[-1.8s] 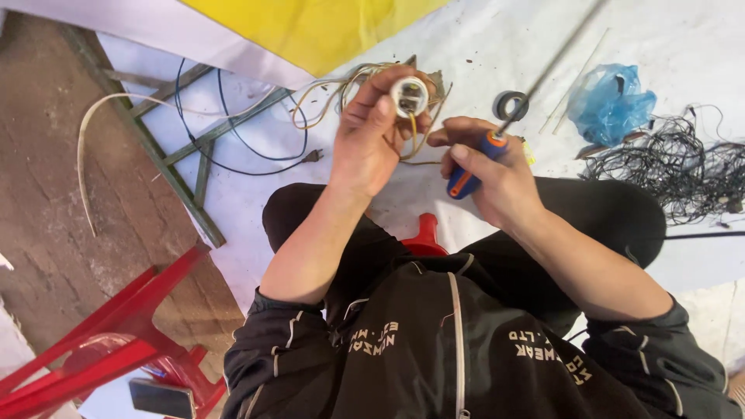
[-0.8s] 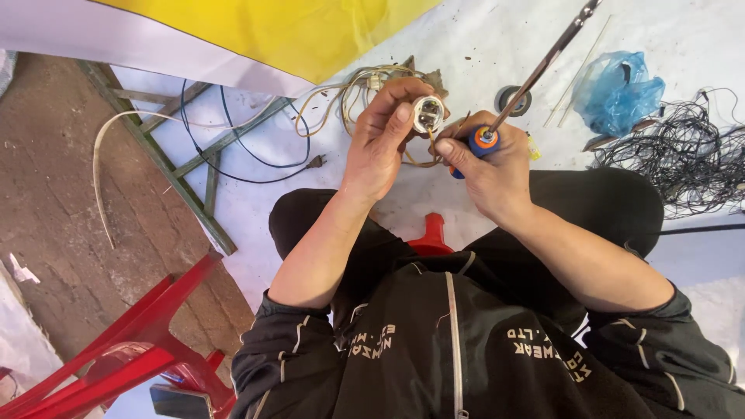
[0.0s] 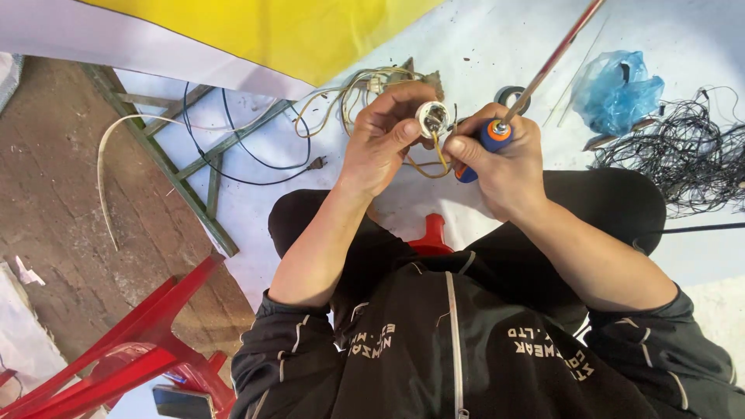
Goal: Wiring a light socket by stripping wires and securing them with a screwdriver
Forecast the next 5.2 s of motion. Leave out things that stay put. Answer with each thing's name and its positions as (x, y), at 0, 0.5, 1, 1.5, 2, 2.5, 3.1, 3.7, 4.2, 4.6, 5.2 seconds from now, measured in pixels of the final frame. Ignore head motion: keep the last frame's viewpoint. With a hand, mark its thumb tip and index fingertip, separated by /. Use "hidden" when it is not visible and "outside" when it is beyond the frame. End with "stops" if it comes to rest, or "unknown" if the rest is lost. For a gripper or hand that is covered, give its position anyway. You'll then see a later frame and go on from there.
white round light socket: (433, 119) (429, 96) (434, 110) (438, 122) (435, 116) (439, 121) (436, 123) (437, 126) (437, 128) (436, 128) (425, 130)
blue and orange screwdriver: (499, 129) (520, 117) (506, 126) (514, 129) (505, 130) (515, 133) (497, 145) (493, 149) (489, 154) stops
left hand: (418, 125)/(429, 91) (422, 133)/(419, 74) (434, 140)/(432, 85) (428, 138)/(445, 97) (421, 126)/(441, 86) (421, 121)/(444, 95) (418, 121)/(441, 97) (415, 120)/(442, 95) (448, 142)/(456, 99) (447, 140)/(457, 97) (439, 134)/(455, 113)
right hand: (446, 142)/(464, 137) (467, 130)/(474, 124) (454, 140)/(462, 128) (458, 131)/(468, 125) (454, 132)/(461, 125) (460, 131)/(469, 122) (460, 133)/(459, 126) (459, 130)/(459, 128) (455, 134)/(458, 134) (457, 134)/(456, 131) (447, 151)/(458, 147)

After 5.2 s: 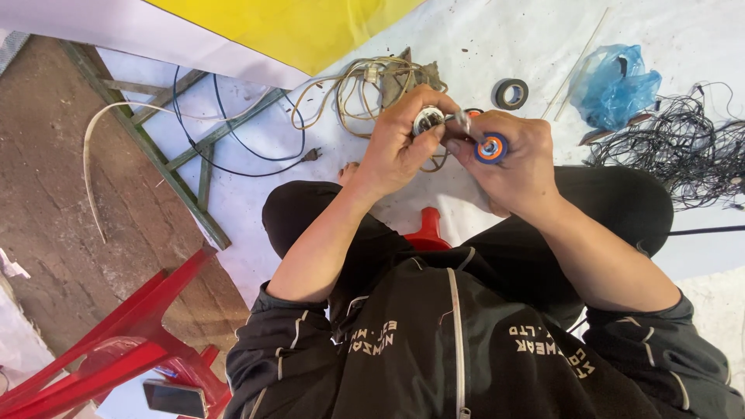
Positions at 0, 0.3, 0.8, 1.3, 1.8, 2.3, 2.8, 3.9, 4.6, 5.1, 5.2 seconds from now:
white round light socket: (428, 122) (431, 123) (434, 126) (434, 131) (431, 136) (437, 137) (439, 139) (440, 131) (441, 123) stops
blue and orange screwdriver: (490, 148) (489, 137) (502, 133) (502, 136) (499, 145) (505, 150) (506, 151) (498, 140) (493, 137) (488, 137) (483, 139)
beige electrical wire: (438, 164) (436, 166) (446, 162) (451, 164) (452, 160) (457, 162) (457, 164) (452, 150) stops
left hand: (444, 126)/(460, 105) (445, 130)/(461, 102) (437, 140)/(434, 98) (440, 142)/(436, 100) (446, 151)/(433, 119) (451, 162)/(439, 114) (452, 163)/(442, 120) (454, 143)/(451, 120) (455, 136)/(443, 106) (447, 130)/(451, 104) (442, 130)/(450, 102)
right hand: (451, 144)/(462, 140) (444, 146)/(452, 138) (451, 135)/(460, 125) (450, 139)/(457, 130) (454, 145)/(457, 135) (458, 145)/(460, 139) (459, 145)/(461, 139) (449, 133)/(463, 127) (452, 123)/(462, 119) (449, 128)/(459, 122) (448, 129)/(456, 118)

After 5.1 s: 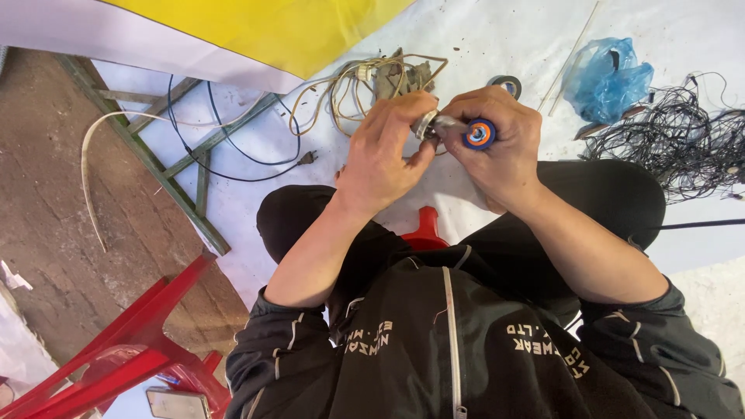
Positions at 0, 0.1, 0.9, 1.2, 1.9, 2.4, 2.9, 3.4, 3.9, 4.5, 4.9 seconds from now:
white round light socket: (426, 125) (424, 123) (422, 94) (407, 92) (407, 94) (417, 99) (427, 112) (421, 107) (440, 127) stops
blue and orange screwdriver: (477, 134) (473, 137) (489, 132) (496, 130) (526, 102) (493, 149) (503, 140) (503, 130) (509, 138) stops
beige electrical wire: (441, 150) (442, 150) (432, 158) (428, 150) (427, 129) (441, 143) (446, 147) (444, 140) (442, 148) (452, 144) (453, 144)
left hand: (436, 128)/(438, 102) (432, 129)/(437, 101) (445, 130)/(448, 109) (438, 129)/(433, 129) (459, 134)/(447, 109) (444, 141)/(447, 140) (449, 155)/(447, 152) (454, 149)/(445, 136) (436, 135)/(446, 112) (445, 153)/(453, 118) (438, 140)/(449, 116)
right hand: (438, 126)/(448, 120) (438, 127)/(444, 117) (440, 141)/(448, 127) (448, 132)/(462, 115) (481, 109)/(486, 109) (463, 135)/(446, 124) (455, 152)/(459, 144) (455, 136)/(459, 134) (460, 141)/(461, 134) (455, 145)/(460, 135) (456, 145)/(460, 138)

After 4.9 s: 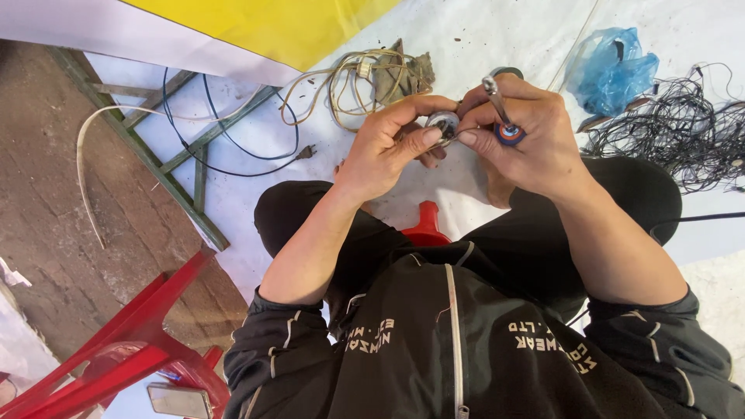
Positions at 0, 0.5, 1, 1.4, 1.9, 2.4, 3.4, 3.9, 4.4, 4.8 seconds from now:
white round light socket: (442, 127) (440, 121) (440, 125) (439, 121) (442, 123) (440, 124) (438, 118) (434, 116) (426, 116) (426, 104)
blue and orange screwdriver: (510, 132) (508, 134) (507, 135) (501, 136) (508, 127) (509, 137) (507, 130) (500, 129) (487, 120) (491, 117)
left hand: (439, 135)/(450, 109) (434, 139)/(448, 96) (442, 146)/(451, 101) (441, 145)/(452, 98) (443, 141)/(451, 98) (449, 147)/(454, 104) (445, 135)/(443, 99) (446, 134)/(440, 98) (438, 131)/(431, 97) (436, 124)/(430, 83)
right hand: (458, 140)/(461, 132) (458, 142)/(459, 132) (453, 139)/(462, 131) (460, 134)/(459, 123) (457, 128)/(465, 123) (464, 133)/(462, 122) (461, 127)/(460, 115) (457, 122)/(459, 120) (446, 122)/(448, 120) (448, 115)/(446, 111)

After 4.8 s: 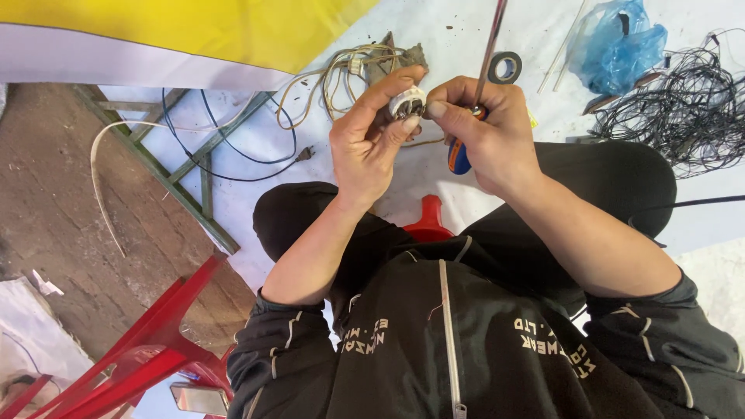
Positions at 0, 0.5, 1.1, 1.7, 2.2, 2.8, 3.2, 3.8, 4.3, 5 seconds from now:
white round light socket: (407, 104) (412, 102) (410, 86) (396, 84) (398, 93) (401, 95) (377, 85) (377, 95) (414, 115) (412, 119)
blue and orange screwdriver: (476, 112) (472, 105) (465, 98) (470, 95) (457, 102) (455, 105) (442, 111) (474, 123) (472, 115) (468, 118)
beige electrical wire: (426, 139) (423, 141) (424, 112) (417, 95) (415, 115) (414, 120) (401, 106) (355, 116) (384, 132) (387, 141)
left hand: (420, 123)/(410, 82) (425, 115)/(417, 83) (426, 99)/(413, 67) (404, 101)/(394, 60) (411, 112)/(395, 71) (415, 114)/(400, 77) (390, 106)/(373, 63) (400, 116)/(376, 63) (417, 142)/(408, 106) (410, 142)/(408, 110)
right hand: (432, 113)/(430, 109) (434, 107)/(436, 108) (430, 99)/(430, 99) (429, 92)/(428, 92) (422, 104)/(425, 103) (422, 105)/(425, 109) (414, 119)/(408, 82) (448, 136)/(445, 105) (431, 129)/(430, 96) (424, 136)/(426, 106)

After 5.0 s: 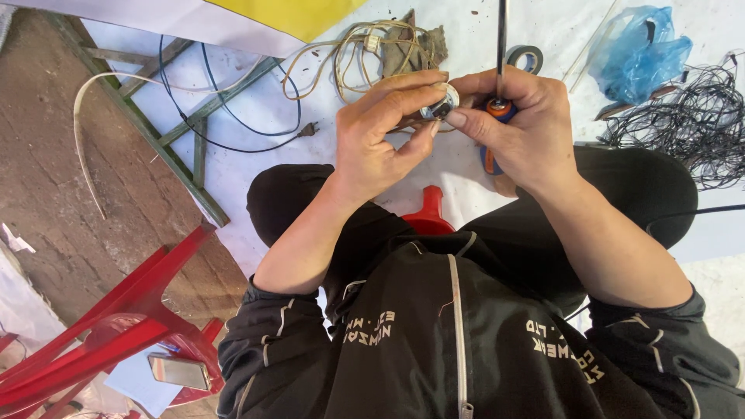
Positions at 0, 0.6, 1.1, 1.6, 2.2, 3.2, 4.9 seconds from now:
white round light socket: (440, 102) (444, 105) (448, 99) (449, 102) (449, 101) (456, 99) hidden
beige electrical wire: (410, 123) (408, 127) (443, 130) (440, 129) (442, 129) (447, 128) hidden
left hand: (434, 127)/(440, 92) (436, 130)/(441, 95) (437, 113)/(440, 102) (439, 114)/(443, 102) (436, 106)/(437, 101) (442, 100)/(450, 93) unknown
right hand: (450, 122)/(456, 90) (457, 123)/(457, 87) (453, 119)/(455, 89) (457, 119)/(460, 96) (450, 116)/(456, 96) (455, 115)/(460, 98) (471, 109)/(467, 85)

